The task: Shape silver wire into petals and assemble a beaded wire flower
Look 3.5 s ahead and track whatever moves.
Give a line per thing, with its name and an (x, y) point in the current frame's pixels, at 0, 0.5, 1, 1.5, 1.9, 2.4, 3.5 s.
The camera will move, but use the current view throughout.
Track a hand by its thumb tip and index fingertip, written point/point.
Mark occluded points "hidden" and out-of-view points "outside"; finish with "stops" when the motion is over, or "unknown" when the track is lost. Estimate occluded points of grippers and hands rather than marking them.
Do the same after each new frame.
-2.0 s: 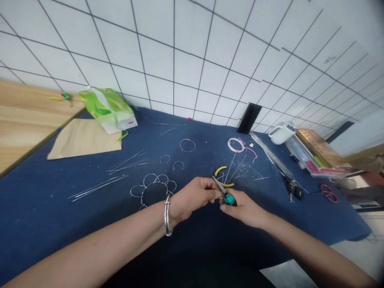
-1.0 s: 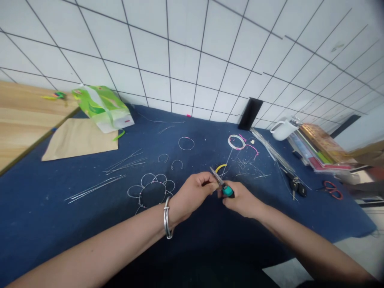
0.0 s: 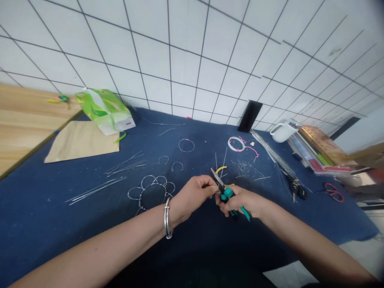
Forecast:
teal-handled needle-nose pliers: (225, 193) (224, 193) (224, 193) (222, 192) (220, 193) (223, 196) (232, 186)
bunch of short silver wires: (219, 187) (219, 188) (218, 187) (217, 187) (216, 186) (218, 187) (211, 179)
left hand: (219, 187)/(216, 193) (219, 189)/(216, 193) (218, 189)/(217, 192) (217, 188)/(216, 190) (216, 188)/(215, 190) (215, 189)/(215, 194) (212, 175)/(211, 182)
right hand: (227, 210)/(219, 202) (223, 208)/(220, 201) (222, 207)/(219, 200) (221, 203)/(220, 197) (223, 202)/(217, 198) (225, 214)/(219, 208) (231, 203)/(227, 196)

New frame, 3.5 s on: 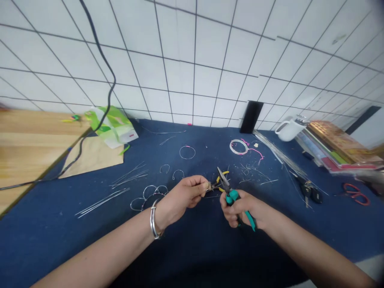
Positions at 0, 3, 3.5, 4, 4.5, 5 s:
teal-handled needle-nose pliers: (231, 194) hidden hidden (230, 217) stops
bunch of short silver wires: (211, 186) (208, 192) (208, 192) (208, 192) (208, 192) (216, 195)
left hand: (209, 184)/(208, 191) (111, 185)/(116, 185) (115, 183)/(119, 186) (110, 178)/(112, 180) (202, 183)/(202, 187) (222, 176)/(223, 182)

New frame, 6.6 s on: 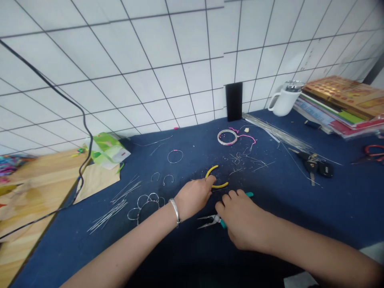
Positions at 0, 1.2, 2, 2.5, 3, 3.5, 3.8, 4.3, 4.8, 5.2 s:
teal-handled needle-nose pliers: (222, 221) (205, 226) stops
bunch of short silver wires: hidden (198, 210) (180, 199) (108, 228) (48, 254) (78, 243) (85, 240) (87, 240) (80, 245) (89, 242)
left hand: (210, 191)/(214, 183) (195, 210)/(192, 171) (170, 206)/(178, 202) (84, 243)/(105, 240) (8, 281)/(42, 270) (50, 267)/(74, 258) (49, 267)/(75, 259) (49, 271)/(72, 254) (57, 269)/(72, 258) (68, 261)/(83, 252)
right hand: (230, 229)/(225, 214) (185, 198)/(181, 197) (157, 196)/(158, 200) (61, 244)/(58, 248) outside (6, 285)/(6, 267) (26, 279)/(24, 253) (35, 268)/(41, 267) (27, 278)/(19, 282) (44, 270)/(42, 273)

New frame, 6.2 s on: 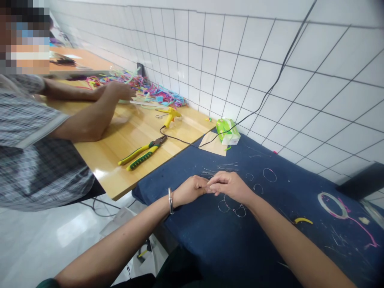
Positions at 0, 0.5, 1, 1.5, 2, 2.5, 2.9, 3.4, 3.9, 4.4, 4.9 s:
bunch of short silver wires: (209, 187) (211, 184) (219, 173) (233, 177) (224, 174) (218, 177) (215, 180) (208, 183) (213, 184) (245, 188) (318, 238)
left hand: (214, 191)/(214, 196) (213, 191)/(215, 191) (207, 178)/(208, 177) (213, 176)/(209, 177) (211, 179)/(212, 183) (210, 180)/(212, 185) (210, 184)/(212, 186) (212, 189)/(212, 192) (215, 189)/(214, 192) (239, 200)/(237, 203) (316, 246)/(310, 251)
right hand: (213, 187)/(208, 185) (212, 183)/(209, 184) (233, 175)/(231, 176) (237, 177)/(235, 178) (230, 176)/(227, 177) (223, 175)/(220, 175) (219, 177)/(216, 177) (211, 183)/(208, 184) (215, 183)/(211, 183) (245, 189)/(241, 188) (329, 239)/(319, 231)

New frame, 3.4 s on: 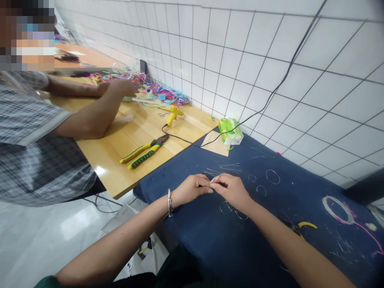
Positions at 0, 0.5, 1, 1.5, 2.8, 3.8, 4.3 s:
bunch of short silver wires: (211, 184) (215, 185) (249, 191) (327, 247) (314, 248) (309, 249) (314, 250)
left hand: (214, 191)/(215, 194) (217, 191)/(216, 194) (242, 204)/(241, 206) (324, 256)/(317, 261) (311, 249)/(307, 257) (304, 245)/(306, 254) (313, 251)/(307, 258)
right hand: (214, 184)/(211, 186) (218, 185)/(214, 184) (249, 193)/(246, 191) (338, 249)/(327, 239) (321, 253)/(318, 251) (318, 256)/(315, 257) (321, 256)/(317, 251)

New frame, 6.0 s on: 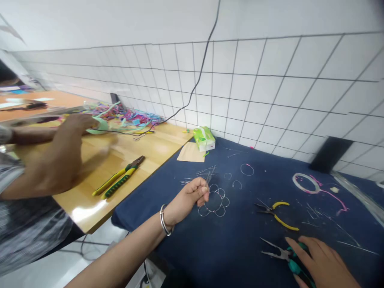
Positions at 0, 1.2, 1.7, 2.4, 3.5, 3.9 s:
teal-handled needle-nose pliers: (290, 258) (270, 217) (270, 217) (266, 218) (267, 221) (271, 226)
bunch of short silver wires: (209, 178) (256, 207) (256, 209) (255, 211) (262, 209) (263, 211)
left hand: (208, 187)/(207, 192) (253, 210)/(249, 215) (253, 213)/(250, 218) (253, 215)/(248, 219) (264, 209)/(263, 216) (262, 213)/(261, 220)
right hand: (303, 270)/(288, 244) (271, 228)/(265, 221) (269, 227)/(263, 221) (263, 224)/(260, 223) (263, 228)/(261, 227) (270, 240)/(262, 228)

